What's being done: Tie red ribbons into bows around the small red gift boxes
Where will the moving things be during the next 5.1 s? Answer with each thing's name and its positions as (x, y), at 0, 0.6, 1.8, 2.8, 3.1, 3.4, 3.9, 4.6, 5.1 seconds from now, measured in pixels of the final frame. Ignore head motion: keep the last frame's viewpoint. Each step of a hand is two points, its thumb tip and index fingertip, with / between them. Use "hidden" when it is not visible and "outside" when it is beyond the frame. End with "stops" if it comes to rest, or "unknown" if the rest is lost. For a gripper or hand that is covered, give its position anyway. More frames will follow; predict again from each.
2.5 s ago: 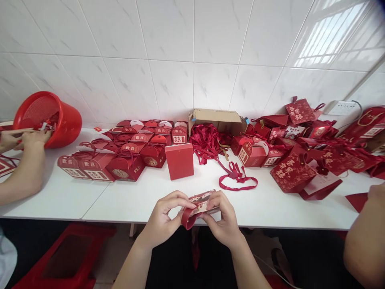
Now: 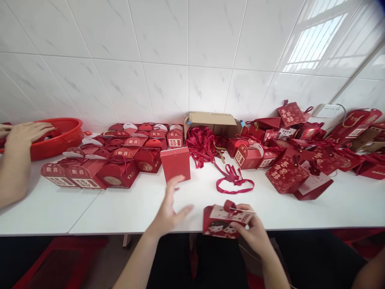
cartoon-printed red gift bag: (225, 222) (278, 181) stops
plain red gift bag: (176, 165) (180, 169) (189, 217) (189, 215) (185, 195) (185, 193) stops
red leather handle strap: hidden hidden (222, 171) (223, 175) (219, 175) (200, 222) (189, 288) (176, 266) (171, 242)
left hand: (190, 201)/(183, 179) (172, 165)/(166, 161) (179, 205)/(177, 205) (179, 205)/(178, 204) (177, 187)/(174, 185) (182, 190)/(176, 178) (207, 234)/(214, 231) (198, 233)/(201, 239) (179, 209)/(175, 197)
right hand: (234, 220)/(235, 209) (259, 186)/(280, 181) (228, 182)/(223, 178) (233, 175)/(234, 168) (231, 183)/(228, 180) (233, 208)/(230, 213) (217, 235)/(216, 234) (205, 247)/(206, 243) (202, 238)/(201, 244)

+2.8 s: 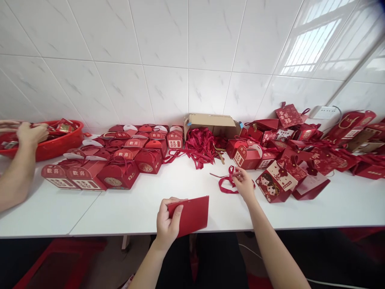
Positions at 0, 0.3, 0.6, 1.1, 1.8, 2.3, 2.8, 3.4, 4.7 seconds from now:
plain red gift bag: (190, 215) (186, 195) (186, 192) (183, 191) (183, 191) (183, 191) (190, 200) (191, 209) (197, 216)
red leather handle strap: (223, 176) (218, 175) (201, 221) (191, 284) (178, 264) (174, 241) (189, 245) (176, 196) (181, 212)
left hand: (180, 205)/(179, 204) (178, 187)/(175, 185) (183, 190)/(177, 179) (208, 232)/(215, 229) (200, 232)/(202, 238) (181, 209)/(177, 197) (188, 189)/(184, 180) (191, 195)/(191, 196) (178, 212)/(178, 200)
right hand: (233, 175)/(233, 168) (231, 183)/(228, 180) (233, 207)/(230, 211) (218, 233)/(217, 233) (206, 246)/(207, 241) (203, 237)/(203, 242) (209, 222)/(212, 226) (197, 199)/(196, 198) (203, 212)/(209, 210)

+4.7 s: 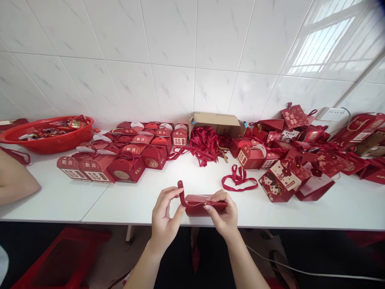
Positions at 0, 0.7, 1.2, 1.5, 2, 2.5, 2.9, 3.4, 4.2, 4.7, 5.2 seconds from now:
plain red gift bag: (202, 206) (203, 219) (202, 223) (199, 218) (198, 219) (199, 218) (229, 218) (256, 194) (278, 164) stops
red leather handle strap: (186, 203) (190, 214) (191, 231) (190, 233) (187, 226) (189, 213) (225, 196) (261, 172) (280, 159) (291, 151) (291, 151)
looped red satin ribbon: (239, 180) (239, 180) (239, 180) (239, 180) (239, 180) (239, 180) (239, 180) (230, 168) (180, 163) (175, 162) (174, 165)
small red gift box with rounded flaps: (251, 156) (251, 156) (251, 156) (251, 156) (251, 156) (251, 156) (251, 156) (251, 156) (251, 156) (248, 156) (200, 178)
left hand: (183, 203)/(183, 192) (190, 207)/(195, 204) (191, 226)/(198, 220) (191, 231)/(197, 221) (193, 227)/(196, 219) (194, 214)/(191, 202) (228, 196)/(230, 189) (235, 184)/(234, 178) (185, 173)/(178, 164) (177, 171)/(170, 165) (177, 171)/(171, 165)
right hand: (207, 204)/(212, 203) (203, 216)/(210, 212) (200, 225)/(207, 219) (201, 226)/(210, 224) (201, 226)/(210, 226) (201, 220)/(210, 223) (231, 217)/(235, 201) (258, 200)/(265, 194) (262, 162)/(286, 158) (243, 158)/(245, 155) (216, 172)/(214, 162)

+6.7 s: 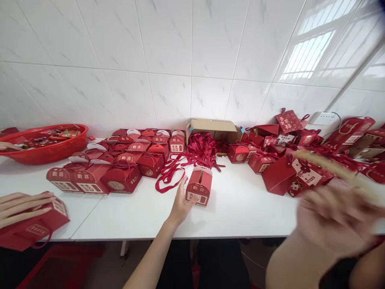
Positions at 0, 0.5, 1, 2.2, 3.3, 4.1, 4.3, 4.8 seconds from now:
small red gift box with rounded flaps: (199, 186) (199, 187) (200, 187) (201, 182) (189, 198) (191, 200) (195, 205) (196, 204)
long red satin ribbon: hidden hidden (218, 166) hidden hidden (258, 217) (233, 270) (224, 247)

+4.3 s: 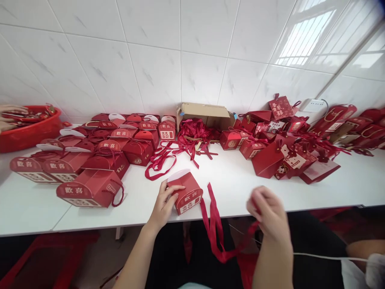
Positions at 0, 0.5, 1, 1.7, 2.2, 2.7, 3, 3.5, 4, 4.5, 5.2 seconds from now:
small red gift box with rounded flaps: (185, 192) (186, 191) (185, 192) (187, 193) (188, 193) (187, 194) (188, 194) (185, 194) (184, 194) (184, 200) (185, 200)
long red satin ribbon: (221, 249) (213, 229) (204, 234) (203, 231) (204, 232) (203, 233) (202, 233) (199, 226) (220, 199) (201, 220) (201, 222)
left hand: (175, 191)/(183, 188) (184, 184)/(187, 179) (184, 187)/(188, 181) (187, 189)/(195, 187) (189, 189)/(197, 187) (189, 191)/(195, 190) (188, 191)/(195, 187) (186, 184)/(191, 183) (170, 183)/(171, 178) (173, 188)/(173, 183) (174, 178)/(175, 183)
right hand: (258, 193)/(255, 200) (198, 175)/(203, 176) (201, 186)/(206, 188) (200, 182)/(204, 184) (199, 183)/(203, 185) (198, 186)/(201, 187) (200, 186)/(203, 188) (198, 185)/(198, 181) (255, 187)/(241, 197) (182, 182)/(180, 191) (182, 184)/(180, 192)

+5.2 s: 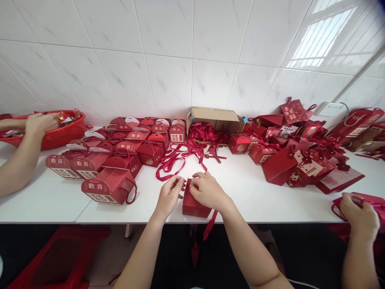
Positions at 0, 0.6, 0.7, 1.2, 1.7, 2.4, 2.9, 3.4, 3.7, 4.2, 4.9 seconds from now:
long red satin ribbon: (211, 223) (211, 223) (211, 220) (199, 188) (201, 188) (198, 186) (197, 187) (199, 185) stops
left hand: (185, 179)/(185, 184) (185, 181)/(184, 188) (178, 184)/(176, 190) (168, 202)/(172, 200) (179, 186)/(177, 175) (168, 192)/(169, 189) (152, 187)/(150, 186) (151, 173)/(147, 173) (154, 169)/(147, 169) (180, 150)/(179, 151) (180, 146)/(181, 150)
right hand: (192, 185)/(190, 193) (191, 183)/(189, 192) (196, 182)/(192, 185) (222, 212)/(212, 208) (226, 192)/(229, 179) (228, 190)/(228, 191) (232, 186)/(230, 188) (250, 173)/(246, 176) (250, 169)/(248, 170) (225, 154)/(222, 157) (227, 152)/(224, 152)

